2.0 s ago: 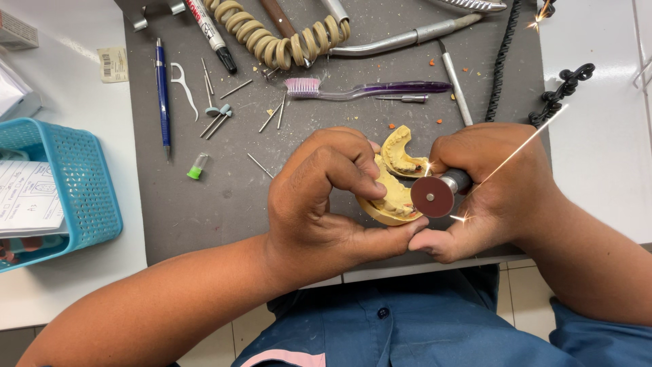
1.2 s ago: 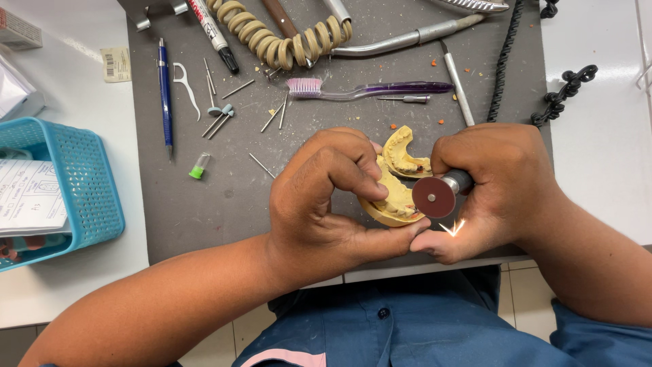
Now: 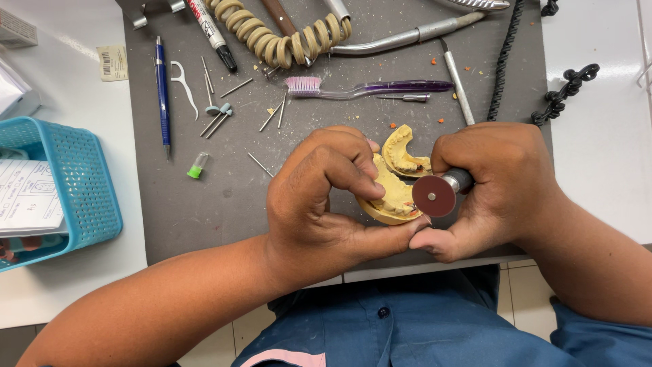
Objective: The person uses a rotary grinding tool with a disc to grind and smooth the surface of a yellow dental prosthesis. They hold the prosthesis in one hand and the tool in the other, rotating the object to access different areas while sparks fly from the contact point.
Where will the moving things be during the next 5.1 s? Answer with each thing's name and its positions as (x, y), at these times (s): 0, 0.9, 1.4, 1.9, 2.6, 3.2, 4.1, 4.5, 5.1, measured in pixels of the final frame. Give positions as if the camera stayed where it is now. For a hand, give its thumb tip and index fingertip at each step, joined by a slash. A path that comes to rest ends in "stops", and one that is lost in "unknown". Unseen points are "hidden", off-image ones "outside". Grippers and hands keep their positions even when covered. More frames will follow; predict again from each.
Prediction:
yellow upper-jaw dental cast with palate: (392, 199) (392, 198) (380, 171) (374, 164) (374, 158) (336, 106) (331, 100) (388, 122) (396, 105)
black rotary handpiece with red disc: (461, 180) (461, 181) (472, 152) (467, 102) (444, 110) (450, 98) (438, 23) (504, 40) (504, 40)
left hand: (421, 222)/(367, 187) (421, 219)/(365, 183) (393, 201)/(347, 153) (391, 193)/(339, 149) (394, 178)/(412, 178) (359, 143)/(287, 54) (342, 132)/(293, 18) (417, 162)/(379, 46) (406, 143)/(378, 69)
right hand: (410, 245)/(458, 183) (410, 245)/(458, 183) (407, 211)/(443, 153) (428, 116)/(443, 109) (420, 124)/(424, 93) (419, 111)/(426, 78) (413, 39)/(433, 10) (407, 164)/(398, 106) (424, 143)/(427, 107)

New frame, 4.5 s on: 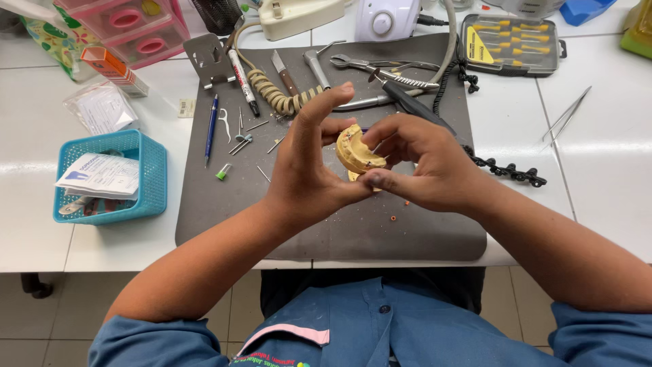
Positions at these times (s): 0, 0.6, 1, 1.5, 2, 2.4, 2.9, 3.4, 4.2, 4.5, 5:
yellow upper-jaw dental cast with palate: (357, 152) (368, 145) (339, 108) (365, 149) (367, 154) (369, 151) (364, 142) (367, 166) (359, 182) (356, 188) (361, 189)
yellow horseshoe-shaped lower-jaw dental cast: (354, 176) (354, 176) (354, 176) (442, 100) (403, 151) (402, 130) (403, 124) (410, 152) (426, 167) stops
left hand: (382, 186)/(341, 100) (370, 168)/(358, 122) (310, 117)/(348, 108) (340, 140)/(376, 141) (349, 145)/(376, 153) (350, 148)/(379, 144) (337, 136)/(378, 128) (336, 160)/(390, 148) (327, 169)/(385, 164) (327, 173)/(385, 172) (333, 176)/(390, 174)
right hand: (371, 183)/(368, 144) (387, 172)/(392, 149) (387, 215)/(366, 161) (448, 115)/(438, 97) (410, 133)/(407, 136) (423, 120)/(412, 118) (431, 116)/(414, 110) (421, 143)/(399, 145) (410, 164)/(392, 181) (409, 170)/(389, 189) (410, 169)/(391, 190)

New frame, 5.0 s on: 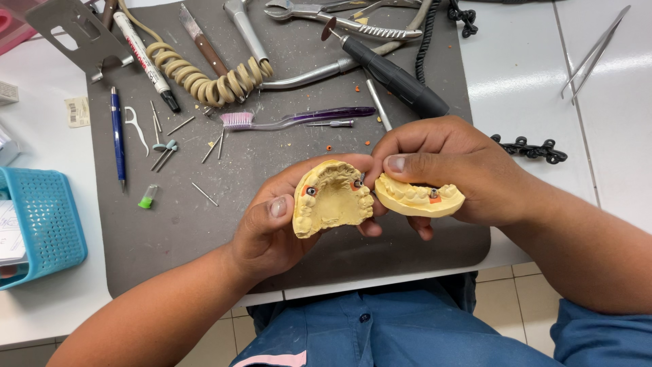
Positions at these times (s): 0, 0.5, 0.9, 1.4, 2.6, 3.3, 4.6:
yellow upper-jaw dental cast with palate: (332, 198) (351, 188) (359, 194) (363, 195) (302, 140) (255, 110) (347, 126)
yellow horseshoe-shaped lower-jaw dental cast: (418, 199) (433, 165) (438, 171) (442, 175) (346, 155) (326, 134) (370, 174)
left hand: (288, 200)/(368, 164) (365, 221)/(321, 168) (372, 236)/(326, 171) (377, 234)/(325, 185) (305, 157)/(282, 131) (254, 123)/(239, 95) (347, 187)/(305, 144)
right hand: (392, 157)/(371, 182) (413, 127)/(389, 149) (420, 132)/(393, 154) (422, 136)/(398, 156) (328, 170)/(329, 139) (293, 149)/(290, 117) (406, 183)/(412, 116)

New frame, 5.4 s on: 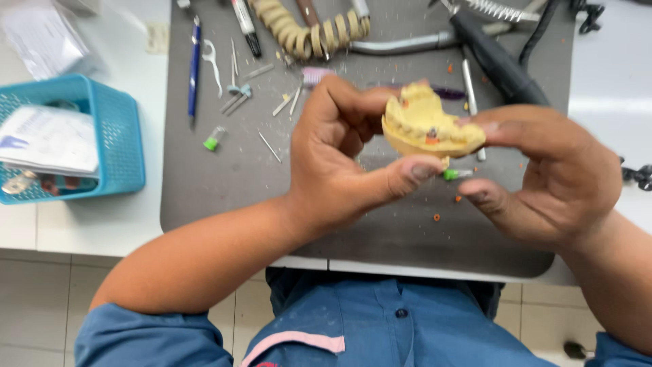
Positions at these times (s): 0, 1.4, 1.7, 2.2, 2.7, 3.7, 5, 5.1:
yellow upper-jaw dental cast with palate: (429, 124) (428, 146) (424, 143) (424, 142) (424, 146) stops
black rotary handpiece with red disc: (494, 61) outside (579, 45) (540, 115) (519, 135) (513, 143) stops
left hand: (420, 175)/(378, 121) (425, 184)/(390, 133) (422, 176)/(389, 127) (423, 177)/(389, 125) (425, 188)/(389, 133) (415, 193)/(386, 143) (422, 191)/(385, 146) (424, 191)/(386, 146)
right hand: (466, 192)/(499, 128) (587, 7)/(558, 3) (527, 52)/(541, 67) (453, 172)/(521, 119) (442, 183)/(507, 148) (444, 190)/(499, 147) (454, 191)/(506, 153) (455, 191)/(507, 151)

